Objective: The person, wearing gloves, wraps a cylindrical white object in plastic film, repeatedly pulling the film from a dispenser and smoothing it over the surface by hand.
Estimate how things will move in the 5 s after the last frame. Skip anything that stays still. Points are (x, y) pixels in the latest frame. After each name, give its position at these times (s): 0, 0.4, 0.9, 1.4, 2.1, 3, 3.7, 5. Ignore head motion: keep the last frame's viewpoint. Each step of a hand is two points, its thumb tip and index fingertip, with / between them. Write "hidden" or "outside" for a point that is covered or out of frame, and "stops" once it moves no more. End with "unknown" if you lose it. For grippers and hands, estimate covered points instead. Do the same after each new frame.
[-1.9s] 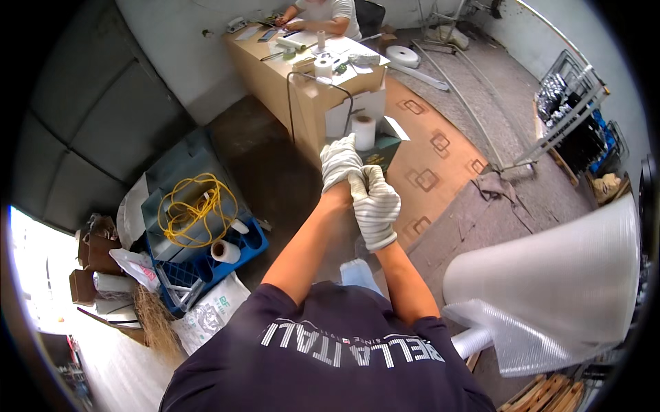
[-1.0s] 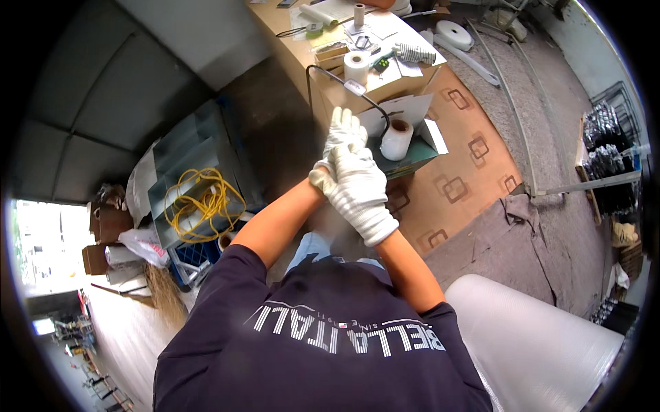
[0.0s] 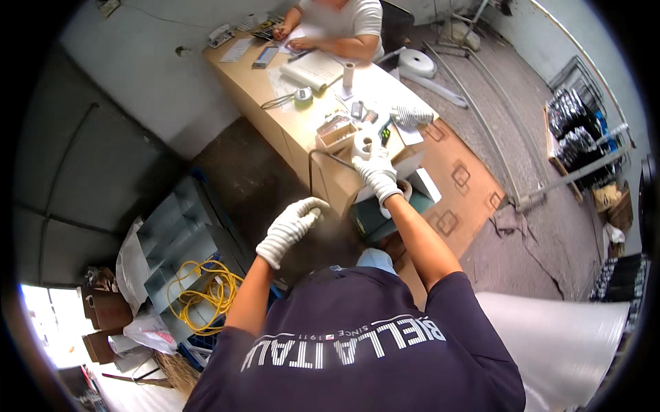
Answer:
white roll of plastic stretch film: (364, 147) (360, 140) (360, 138) (413, 134) (418, 139) (421, 157) (410, 174) (449, 149)
left hand: (318, 215)/(326, 211) (355, 183)/(359, 176) (355, 187)/(358, 179) (379, 126)/(403, 137) (406, 134)/(398, 129) (406, 141)/(398, 136) (373, 135)/(376, 138) (372, 133)/(374, 133)
right hand: (356, 157)/(367, 145) (352, 156)/(361, 134) (352, 153)/(355, 143) (440, 129)/(417, 111) (428, 141)/(413, 122) (438, 156)/(420, 138) (437, 179)/(407, 153) (474, 142)/(432, 127)

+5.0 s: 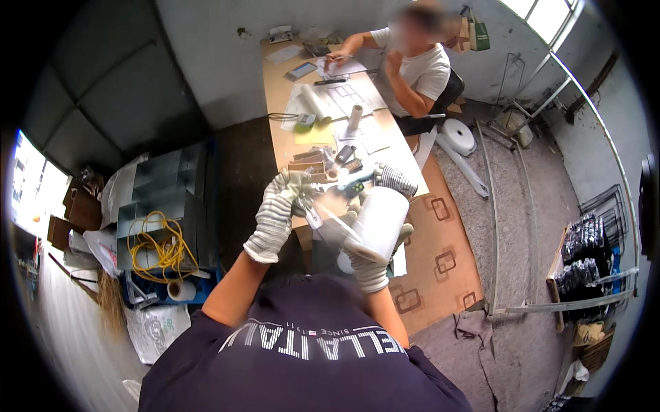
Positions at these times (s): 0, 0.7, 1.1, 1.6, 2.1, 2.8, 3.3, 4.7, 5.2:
white roll of plastic stretch film: (377, 225) (382, 224) (367, 221) (345, 192) (379, 220) (376, 240) (285, 226) (356, 226) (343, 235)
left hand: (298, 176)/(305, 177) (268, 175)/(269, 167) (372, 252)/(352, 183) (354, 223)/(322, 161) (369, 259)/(373, 198) (383, 288)/(371, 199) (221, 231)/(310, 183) (372, 270)/(338, 183) (355, 221)/(339, 198)
right hand: (419, 230)/(373, 196) (430, 228)/(383, 197) (396, 231)/(368, 212) (361, 218)/(363, 194) (396, 246)/(373, 208) (392, 276)/(398, 197) (351, 225)/(340, 209) (399, 219)/(347, 195) (380, 214)/(331, 200)

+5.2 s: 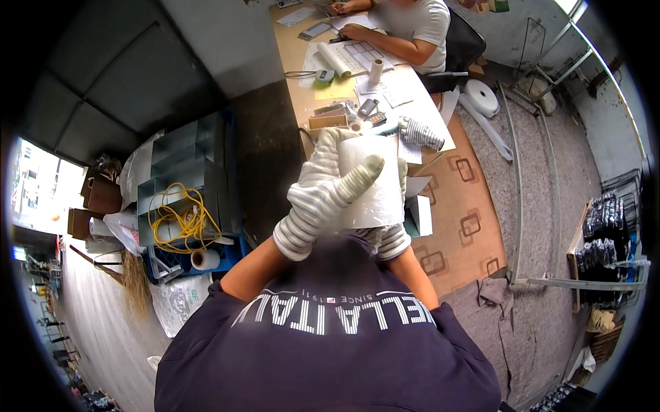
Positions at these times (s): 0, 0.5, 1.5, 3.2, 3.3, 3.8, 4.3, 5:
white roll of plastic stretch film: (370, 182) (361, 182) (377, 174) (383, 193) (381, 194) (363, 198) (363, 193) (377, 195)
left hand: (383, 163)/(364, 140) (342, 130)/(342, 135) (344, 197)/(346, 183) (342, 198)/(343, 193) (347, 194)/(353, 189) (338, 190)/(339, 196) (337, 183)/(338, 188) (352, 183)/(351, 188)
right hand: (408, 160)/(355, 147) (396, 166)/(345, 159) (414, 173)/(375, 156) (383, 204)/(396, 170) (386, 210)/(396, 172) (365, 211)/(372, 177) (367, 204)/(371, 170) (381, 204)/(384, 173)

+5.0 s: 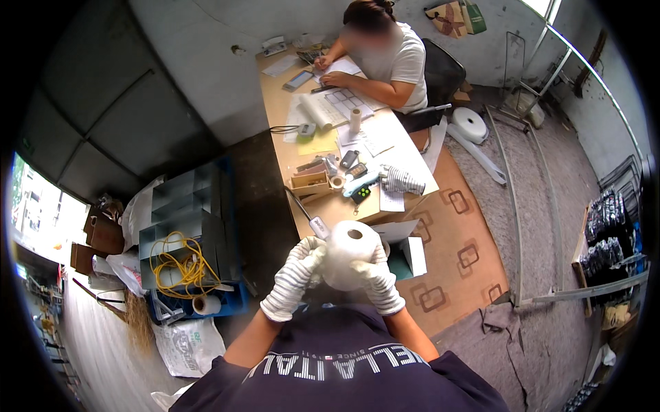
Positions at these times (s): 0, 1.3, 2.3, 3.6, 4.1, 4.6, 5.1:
white roll of plastic stretch film: (351, 254) (351, 266) (368, 255) (373, 267) (387, 258) (332, 248) (260, 234)
left hand: (325, 245)/(326, 250) (321, 238)/(323, 243) (284, 221)/(285, 224) (341, 247)/(338, 226) (363, 270)/(365, 255) (345, 276)/(328, 235) (276, 261)/(247, 222)
right hand: (352, 264)/(358, 232) (375, 266)/(349, 249) (400, 249)/(346, 239) (412, 248)/(369, 235) (429, 242)/(369, 231) (337, 262)/(335, 224) (263, 240)/(280, 210)

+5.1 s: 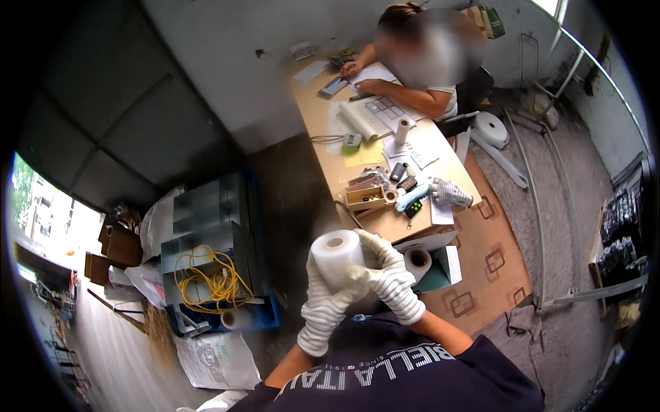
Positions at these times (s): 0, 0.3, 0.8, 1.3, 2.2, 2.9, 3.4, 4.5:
white roll of plastic stretch film: (339, 261) (278, 231) (229, 226) (227, 240) (249, 240) (319, 226) (430, 243) (443, 271)
left hand: (362, 289)/(319, 247) (297, 251)/(250, 224) (243, 254)/(215, 203) (206, 221)/(218, 209) (198, 221)/(202, 210) (335, 274)/(343, 246) (432, 276)/(438, 236) (441, 300)/(432, 252)
right hand: (348, 269)/(356, 233) (268, 255)/(294, 213) (227, 236)/(241, 208) (236, 220)/(234, 222) (267, 212)/(232, 221) (351, 216)/(328, 211) (445, 233)/(423, 216) (469, 266)/(449, 252)

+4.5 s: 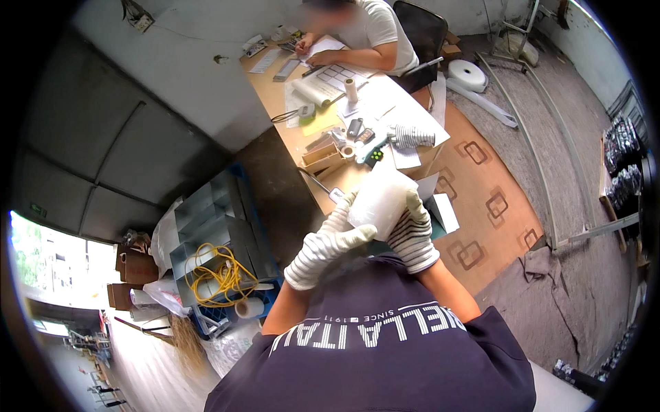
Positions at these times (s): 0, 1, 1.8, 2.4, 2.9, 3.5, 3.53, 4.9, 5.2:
white roll of plastic stretch film: (381, 203) (383, 209) (382, 218) (383, 218) (379, 214) (373, 222) (373, 222) (382, 214) (377, 213)
left hand: (374, 231)/(366, 186) (349, 231)/(352, 220) (347, 239)/(350, 229) (342, 239)/(347, 227) (338, 226)/(344, 219) (341, 222)/(346, 213) (341, 222)/(347, 213) (360, 238)/(359, 222) (359, 240)/(358, 229)
right hand: (411, 193)/(392, 185) (421, 194)/(378, 185) (422, 201)/(375, 191) (423, 202)/(375, 191) (420, 195)/(374, 189) (410, 202)/(372, 194) (410, 202)/(372, 194) (398, 211)/(383, 185) (386, 219)/(379, 177)

